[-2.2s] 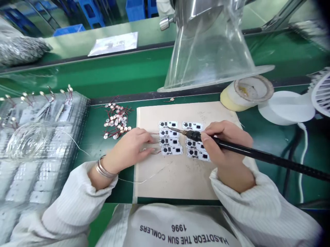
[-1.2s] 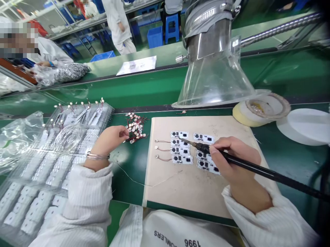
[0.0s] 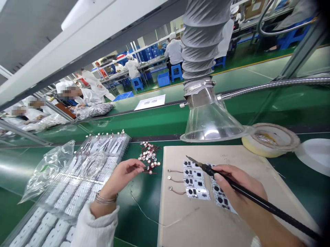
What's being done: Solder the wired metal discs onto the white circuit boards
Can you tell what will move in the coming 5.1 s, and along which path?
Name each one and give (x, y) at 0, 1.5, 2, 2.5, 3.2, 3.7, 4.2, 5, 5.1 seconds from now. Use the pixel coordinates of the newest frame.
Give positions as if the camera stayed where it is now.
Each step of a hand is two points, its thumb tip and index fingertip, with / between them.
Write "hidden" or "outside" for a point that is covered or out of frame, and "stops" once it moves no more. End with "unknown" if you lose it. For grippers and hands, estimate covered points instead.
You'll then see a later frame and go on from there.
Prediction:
black soldering iron: (245, 193) (235, 181) (243, 178) (235, 184) (235, 185) (235, 184) (248, 180) (227, 176) (227, 176)
wired metal disc: (146, 170) (199, 180) (201, 188) (199, 178) (188, 184) (173, 176) (175, 163) hidden hidden
left hand: (145, 168)/(145, 168) (197, 181)/(190, 177) (196, 185)/(189, 180) (201, 181)/(200, 182) (200, 183)/(199, 185) (185, 172)/(185, 176) (179, 164)/(181, 166) stops
right hand: (218, 175)/(215, 172) (202, 177)/(211, 169) (209, 174)/(219, 165) (204, 179)/(211, 171) (204, 178)/(209, 169) (208, 175)/(207, 167) (216, 170)/(212, 164) (199, 168)/(200, 167) (199, 168)/(201, 167)

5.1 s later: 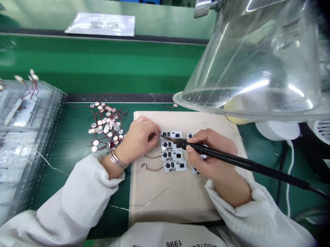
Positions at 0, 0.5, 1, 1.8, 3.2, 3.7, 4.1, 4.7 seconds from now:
black soldering iron: (232, 160) (231, 159) (230, 158) (235, 159) (230, 163) (238, 165) stops
right hand: (188, 146)/(191, 145) (188, 145)/(191, 145) (187, 145)/(190, 146) (189, 145)/(193, 145) (187, 146)/(190, 146) (194, 148)/(198, 148) (196, 148)/(200, 147) (198, 150)/(200, 147)

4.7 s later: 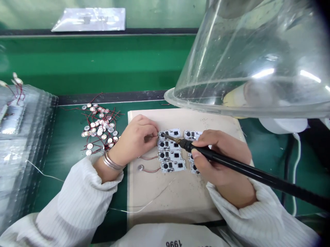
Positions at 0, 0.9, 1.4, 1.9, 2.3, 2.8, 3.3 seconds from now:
black soldering iron: (240, 167) (232, 163) (239, 166) (273, 170) outside outside (283, 166)
left hand: (156, 135)/(157, 139) (155, 136)/(155, 140) (155, 136)/(155, 140) (156, 136)/(156, 139) (165, 137)/(167, 128) (131, 133)/(135, 129) (94, 146)/(93, 138)
right hand: (194, 150)/(197, 148) (188, 149)/(191, 148) (193, 150)/(195, 149) (215, 153)/(220, 151) (321, 192)/outside (307, 197)/(316, 199) (246, 150)/(256, 155)

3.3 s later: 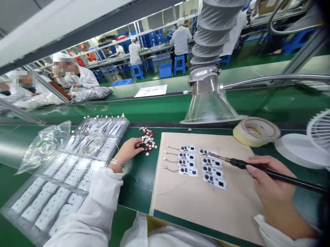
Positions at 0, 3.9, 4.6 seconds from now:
left hand: (142, 148)/(142, 143) (137, 140)/(135, 137) (149, 168)/(151, 164)

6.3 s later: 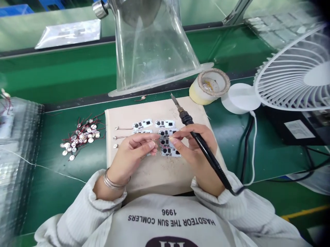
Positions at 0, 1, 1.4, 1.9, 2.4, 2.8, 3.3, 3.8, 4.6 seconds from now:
black soldering iron: (202, 144) (197, 145) (201, 146) (211, 143) (213, 151) (234, 142) (218, 137) (195, 140) (194, 139)
wired metal disc: (156, 141) (161, 145) (163, 144) (141, 143) (151, 136) (148, 130) (143, 130) (150, 134) (150, 135)
left hand: (157, 143)/(159, 138) (160, 146)/(163, 146) (163, 146)/(163, 146) (156, 138)/(157, 140) (157, 133)/(159, 135) (154, 129)/(155, 134) (154, 129)/(155, 131) (161, 132)/(162, 135) (159, 131)/(162, 134)
right hand: (173, 141)/(182, 133) (166, 144)/(177, 136) (170, 144)/(182, 137) (180, 136)/(186, 132) (190, 139)/(187, 136) (199, 131)/(196, 126) (191, 129)/(185, 123) (169, 132)/(169, 129) (170, 131)/(171, 128)

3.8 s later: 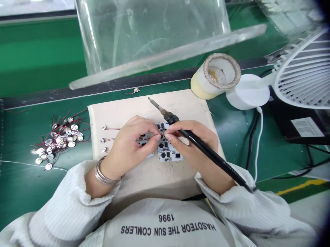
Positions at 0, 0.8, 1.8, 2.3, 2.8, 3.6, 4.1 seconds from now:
black soldering iron: (201, 145) (201, 145) (230, 145) (236, 117) (232, 137) (225, 138) (222, 141)
wired metal disc: (144, 138) (144, 139) (145, 131) stops
left hand: (158, 135)/(160, 138) (157, 133)/(159, 137) (150, 131)/(149, 137) stops
right hand: (168, 135)/(169, 132) (170, 134)/(171, 130) (193, 140)/(195, 137) (247, 116)/(227, 109) (198, 132)/(195, 129) (186, 133)/(186, 131) (183, 135)/(184, 132)

